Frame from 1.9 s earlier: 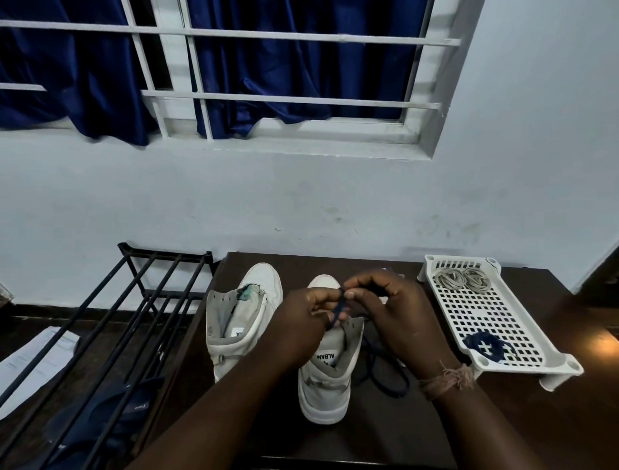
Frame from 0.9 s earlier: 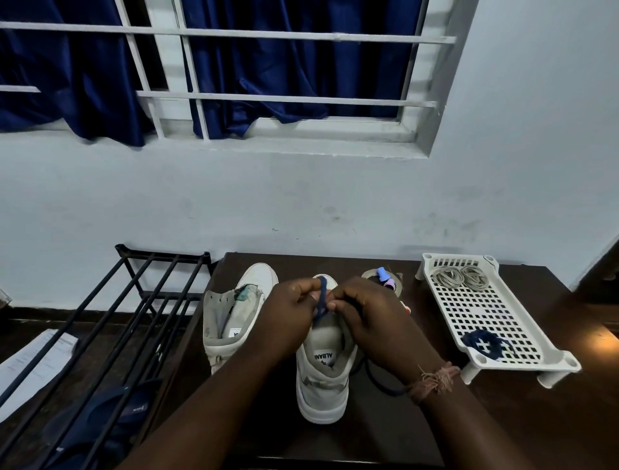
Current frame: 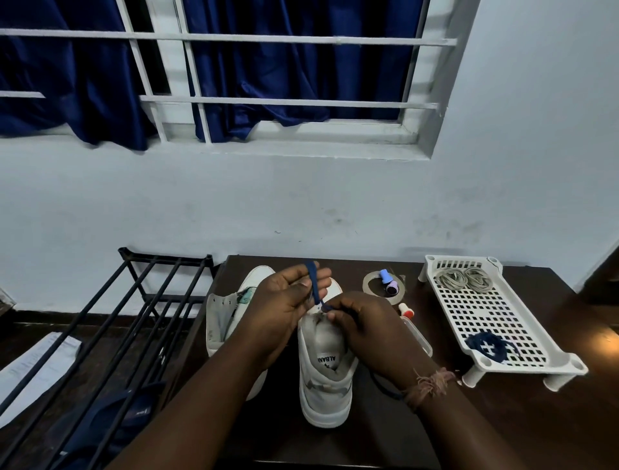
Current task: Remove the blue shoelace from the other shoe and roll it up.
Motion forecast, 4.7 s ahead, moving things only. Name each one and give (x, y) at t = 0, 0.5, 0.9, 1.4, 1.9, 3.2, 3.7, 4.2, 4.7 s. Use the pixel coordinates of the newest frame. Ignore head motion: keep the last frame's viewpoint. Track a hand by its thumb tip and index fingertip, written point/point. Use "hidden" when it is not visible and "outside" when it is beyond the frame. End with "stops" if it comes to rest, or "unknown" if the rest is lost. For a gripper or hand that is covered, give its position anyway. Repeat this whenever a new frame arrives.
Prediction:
blue shoelace: (314, 284) (372, 367) (328, 304) (315, 286) (334, 302) (315, 276) (338, 309) (312, 277) (316, 280)
left hand: (308, 281)/(320, 265) (328, 301)/(343, 305) (335, 294)/(349, 300) (312, 280)/(330, 276) (334, 292)/(353, 294) (309, 277)/(322, 260) (337, 293)/(353, 308) (305, 277)/(317, 260) (313, 287)/(323, 266)
right hand: (331, 312)/(324, 314) (345, 291)/(336, 288) (353, 289)/(344, 289) (339, 296)/(329, 297) (361, 285)/(350, 282) (329, 309)/(322, 314) (361, 278)/(353, 275) (327, 310)/(318, 310) (333, 298)/(340, 286)

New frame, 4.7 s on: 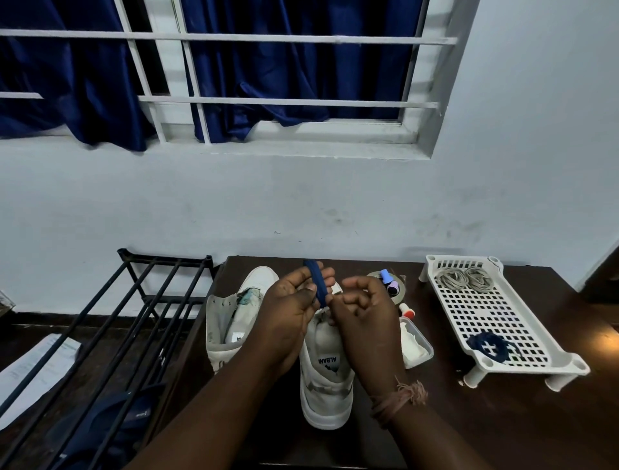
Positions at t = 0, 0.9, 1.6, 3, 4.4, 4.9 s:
blue shoelace: (316, 281) (330, 279) (329, 278) (368, 299) (532, 343) (490, 346)
left hand: (314, 288)/(324, 266) (316, 270)/(341, 273) (329, 270)/(343, 272) (364, 290)/(360, 275) (525, 330)/(517, 336) (495, 312)/(493, 320)
right hand: (334, 299)/(341, 286) (338, 301)/(337, 280) (333, 303)/(334, 301) (368, 297)/(377, 302) (550, 336)/(551, 332) (532, 325)/(529, 320)

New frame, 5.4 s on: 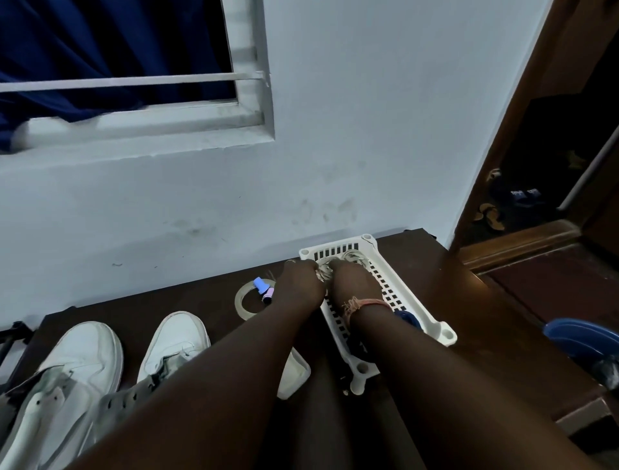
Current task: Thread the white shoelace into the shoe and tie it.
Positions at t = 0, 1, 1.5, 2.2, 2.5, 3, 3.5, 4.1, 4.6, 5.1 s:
white shoelace: (324, 272) (246, 270) (144, 354) (152, 377) (131, 348) (127, 359) (109, 326) (109, 333) (122, 344) (143, 354)
left hand: (312, 279)/(318, 268) (241, 271)/(250, 280) (124, 372)/(131, 354) (107, 381)/(119, 363) (55, 355)/(66, 352) (101, 367)/(71, 308) outside (5, 350)/(40, 333) (12, 401)/(40, 308) (87, 368)/(103, 353)
right hand: (333, 277)/(329, 271) (242, 290)/(241, 276) (135, 359)/(138, 362) (150, 384)/(138, 397) (149, 373)/(160, 377) (116, 340)/(100, 349) (206, 328)/(196, 336) (166, 340)/(146, 344) (186, 340)/(184, 356) (158, 357)/(145, 361)

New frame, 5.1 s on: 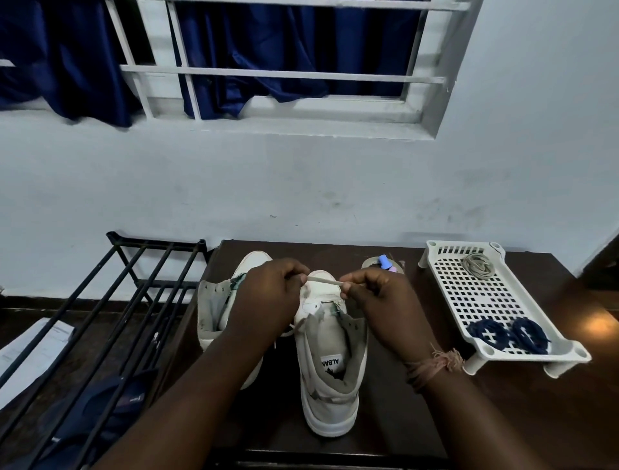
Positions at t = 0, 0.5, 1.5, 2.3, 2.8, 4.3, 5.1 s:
white shoelace: (323, 281) (303, 292) (313, 298) (285, 308) (317, 306) (322, 311) (329, 309)
white high-top sneaker: (331, 357) (331, 357) (342, 359) (349, 370) (342, 362) stops
left hand: (301, 276)/(310, 270) (305, 292)/(307, 301) (317, 305)/(312, 315) (323, 294)/(324, 290) (324, 312)/(313, 320) (320, 319)/(313, 326) (327, 323)/(309, 311)
right hand: (349, 283)/(341, 283) (352, 317)/(342, 311) (335, 306)/(331, 315) (348, 308)/(338, 314) (348, 312)/(333, 309) (365, 291)/(367, 297) (350, 301)/(354, 293)

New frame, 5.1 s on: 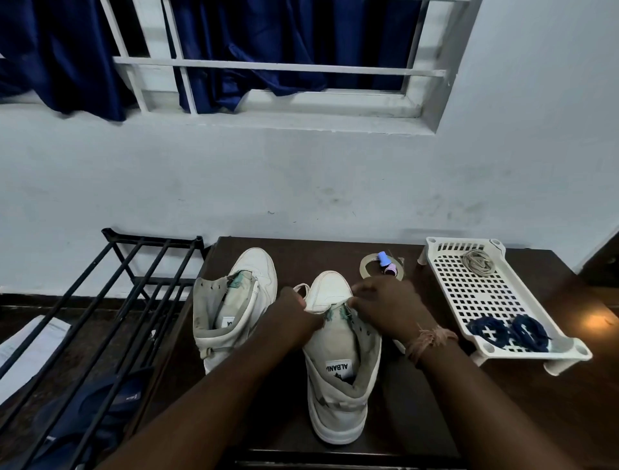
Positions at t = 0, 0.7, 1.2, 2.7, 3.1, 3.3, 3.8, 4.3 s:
white shoelace: (327, 306) (350, 295) (328, 303) (341, 287) (333, 265) (342, 277) (282, 301) (284, 304)
left hand: (325, 321)/(307, 309) (327, 322)/(315, 322) (290, 225)/(295, 208) (337, 280)/(347, 273) (328, 263)/(332, 266) (334, 273)/(334, 277) (336, 299)/(336, 308) (343, 299)/(339, 307)
right hand: (349, 299)/(353, 290) (431, 243)/(425, 242) (398, 252)/(392, 257) (343, 282)/(352, 276) unknown

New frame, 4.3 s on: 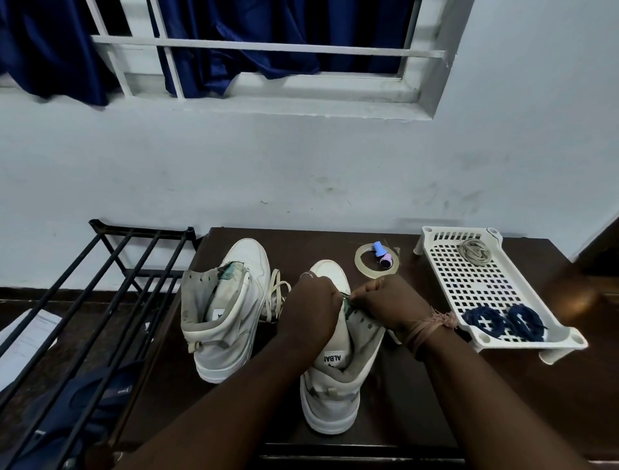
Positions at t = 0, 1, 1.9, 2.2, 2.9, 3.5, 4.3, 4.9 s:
white shoelace: (276, 296) (274, 295) (324, 294) (346, 295) (351, 294) (348, 295) (317, 290) (321, 254)
left hand: (336, 289)/(333, 298) (334, 296)/(338, 299) (329, 315)/(305, 289) (327, 313)/(309, 288) (322, 305)/(310, 298) (320, 300)/(311, 316) (286, 223)/(288, 241) (312, 104)/(325, 117)
right hand: (353, 297)/(348, 302) (349, 295)/(350, 301) (355, 288)/(355, 299) (393, 238)/(403, 257) (375, 259)/(393, 277) (362, 246)/(379, 273) (362, 266)/(367, 282) (372, 156)/(368, 184)

